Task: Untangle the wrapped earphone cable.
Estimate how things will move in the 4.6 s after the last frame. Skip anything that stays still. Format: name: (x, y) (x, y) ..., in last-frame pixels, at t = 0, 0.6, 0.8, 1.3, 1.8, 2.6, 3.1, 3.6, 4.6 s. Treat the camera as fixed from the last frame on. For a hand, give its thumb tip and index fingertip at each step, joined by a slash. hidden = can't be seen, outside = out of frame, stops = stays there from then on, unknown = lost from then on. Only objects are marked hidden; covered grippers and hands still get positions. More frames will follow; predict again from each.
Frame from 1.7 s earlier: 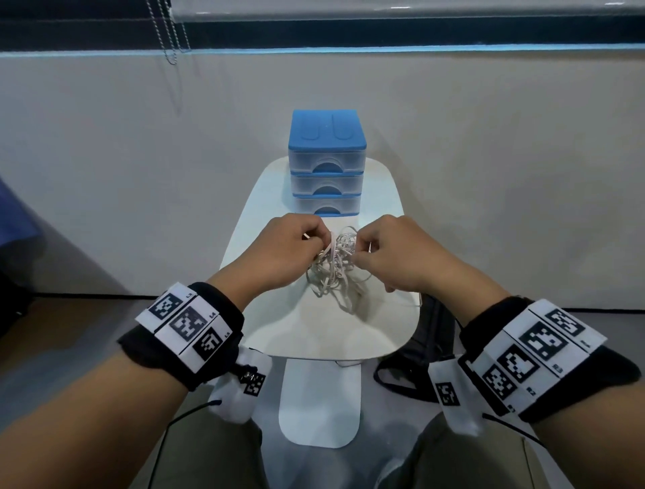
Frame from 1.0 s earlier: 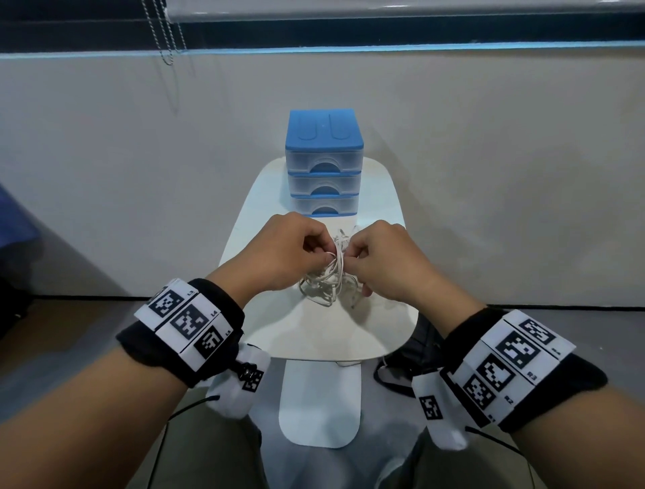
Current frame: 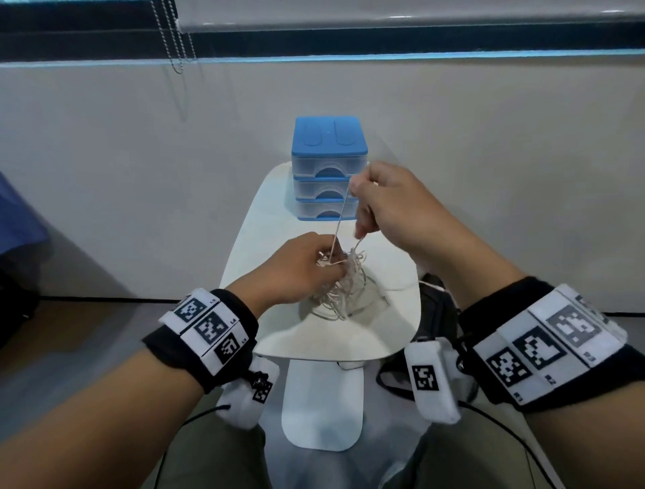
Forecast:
tangled white earphones: (340, 283) (323, 272) (323, 272) (323, 271) (326, 270) (330, 272) (333, 271) (332, 269) (322, 260)
left hand: (348, 266)/(338, 266) (335, 252)/(325, 252) (333, 257)/(326, 255) (310, 283)/(329, 253) (318, 271)/(331, 250) (325, 261)/(328, 258) (329, 258)/(329, 255) (328, 249)/(323, 250) (340, 239)/(328, 243)
right hand: (352, 182)/(353, 199) (407, 117)/(393, 155) (377, 92)/(366, 139) (400, 206)/(403, 219) (352, 258)/(344, 254) (348, 255)/(342, 245) (352, 240)/(346, 226) (354, 221)/(347, 220) (362, 186)/(370, 191)

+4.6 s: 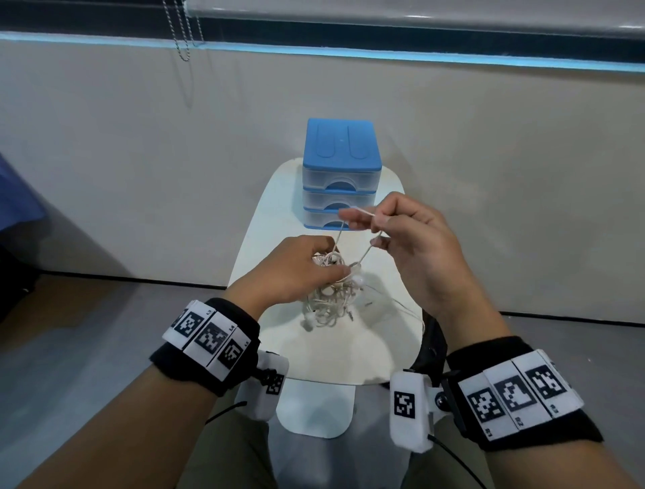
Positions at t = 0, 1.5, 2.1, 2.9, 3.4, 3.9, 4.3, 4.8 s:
left hand: (349, 265)/(337, 267) (340, 264)/(328, 277) (350, 263)/(334, 277) (332, 323)/(339, 273) (342, 276)/(347, 273) (342, 264)/(345, 266) (345, 260)/(341, 264) (348, 266)/(340, 263)
right hand: (379, 225)/(386, 231) (551, 99)/(551, 136) (346, 260)/(354, 220) (366, 304)/(363, 302) (374, 269)/(371, 274) (375, 272)/(364, 273) (378, 264)/(369, 255) (353, 267)/(355, 272)

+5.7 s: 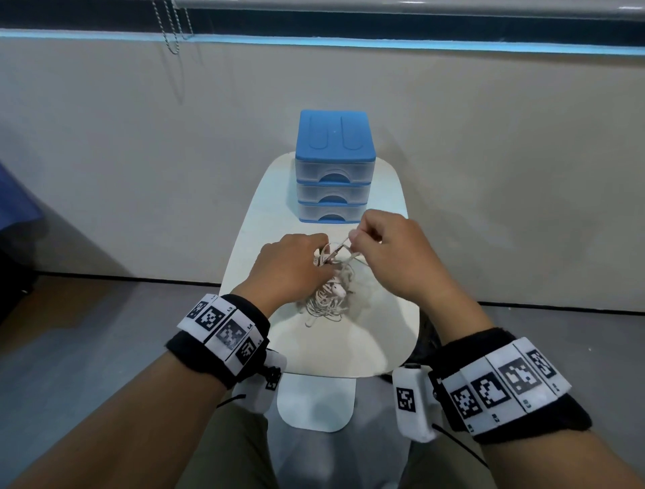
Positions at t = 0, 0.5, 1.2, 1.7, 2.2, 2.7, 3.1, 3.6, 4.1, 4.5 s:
tangled white earphones: (330, 289) (314, 283) (323, 283) (323, 284) (320, 282) (328, 287) (321, 280) (324, 284) (323, 282) (327, 294)
left hand: (335, 262)/(316, 262) (318, 255)/(309, 251) (351, 253)/(362, 217) (348, 251)/(343, 258) (350, 186)/(367, 195) (342, 262)/(351, 258) (307, 268)/(324, 232) (313, 262)/(300, 230) (322, 292)/(312, 257) (322, 282)/(327, 280)
right hand: (354, 231)/(363, 248) (421, 244)/(395, 234) (372, 172)/(356, 181) (405, 126)/(398, 105) (352, 231)/(347, 227) (425, 133)/(416, 132) (478, 233)/(466, 223) (367, 265)/(362, 236) (348, 273)/(349, 274) (357, 265)/(355, 273)

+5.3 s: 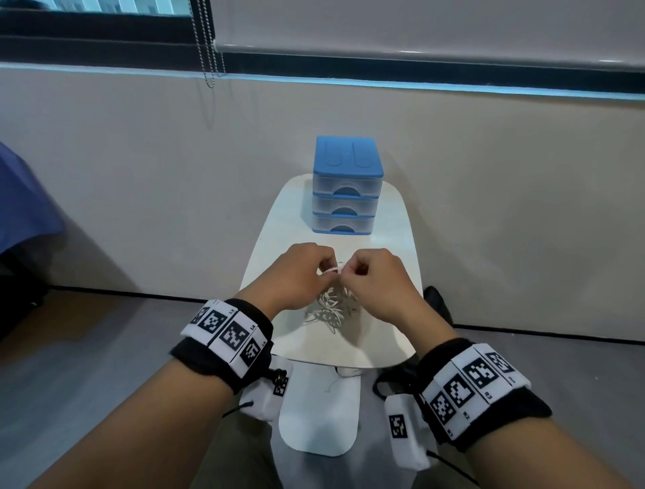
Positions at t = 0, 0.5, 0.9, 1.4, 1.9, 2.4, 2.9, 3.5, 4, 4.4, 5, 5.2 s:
tangled white earphones: (332, 301) (346, 304) (356, 290) (350, 299) (343, 298) (345, 296) (344, 292) (347, 293) (342, 297) (342, 297) (349, 301) (348, 302)
left hand: (336, 271)/(333, 276) (338, 275)/(350, 273) (359, 264)/(359, 270) (349, 249)/(347, 264) (342, 250)/(337, 260) (340, 255)/(328, 265) (343, 250)/(338, 262) (338, 254)/(333, 266) (345, 251)/(337, 265) (342, 264)/(340, 269) (360, 300)/(340, 275) (359, 304)/(342, 277)
right hand: (346, 277)/(345, 284) (349, 269)/(348, 280) (388, 219)/(396, 227) (363, 229)/(371, 267) (348, 261)/(361, 272) (452, 179)/(461, 195) (357, 219)/(355, 237) (421, 161)/(435, 174) (364, 206)/(372, 224) (511, 147)/(504, 157) (391, 285)/(405, 290) (370, 286)/(382, 294)

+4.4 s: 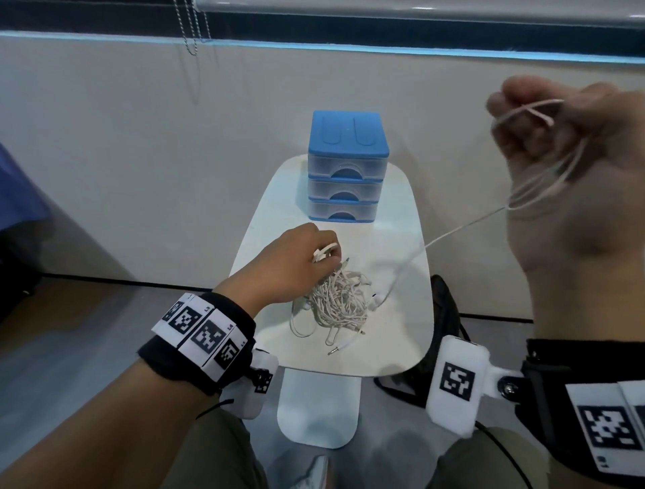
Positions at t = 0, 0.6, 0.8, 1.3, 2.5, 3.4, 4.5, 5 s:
tangled white earphones: (339, 298) (348, 300) (347, 300) (346, 306) (329, 293) (280, 245) (341, 272) (341, 298)
left hand: (340, 257)/(338, 262) (361, 298)/(338, 270) (359, 302)/(341, 272) (351, 304)/(344, 282) (330, 285)/(319, 267) (277, 222)/(262, 216) (339, 270)/(335, 252) (337, 271)/(349, 272)
right hand: (559, 111)/(554, 123) (396, 282)/(412, 288) (372, 283)/(386, 291) (383, 252)/(394, 262) (556, 165)/(521, 140) (595, 174)/(539, 186) (360, 283)/(362, 264) (369, 293)/(364, 302)

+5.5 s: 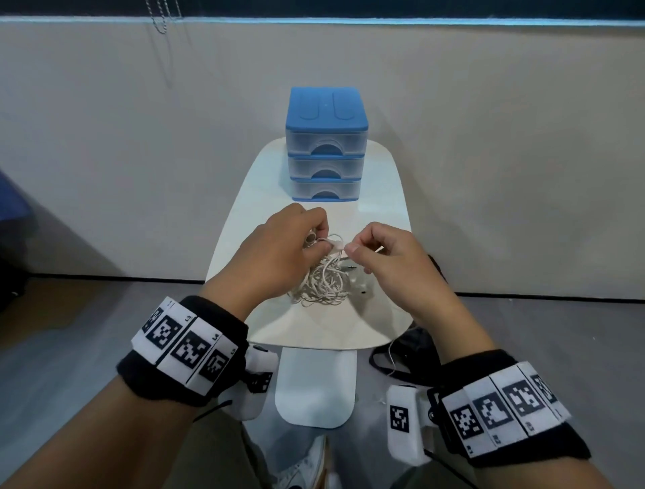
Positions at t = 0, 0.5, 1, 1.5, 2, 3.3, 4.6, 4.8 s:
tangled white earphones: (326, 275) (324, 276) (321, 275) (318, 280) (315, 293) (315, 292) (319, 284) (318, 282)
left hand: (332, 241)/(322, 242) (322, 245)/(318, 239) (325, 206)/(322, 218) (329, 216)/(331, 217) (352, 235)/(346, 263) (351, 263)/(347, 263) (323, 244)/(331, 236) (344, 265)/(327, 233)
right hand: (347, 246)/(355, 257) (348, 253)/(354, 253) (356, 253)/(357, 256) (333, 223)/(342, 228) (401, 137)/(396, 139) (347, 202)/(363, 223) (436, 154)/(437, 170) (393, 261)/(395, 250)

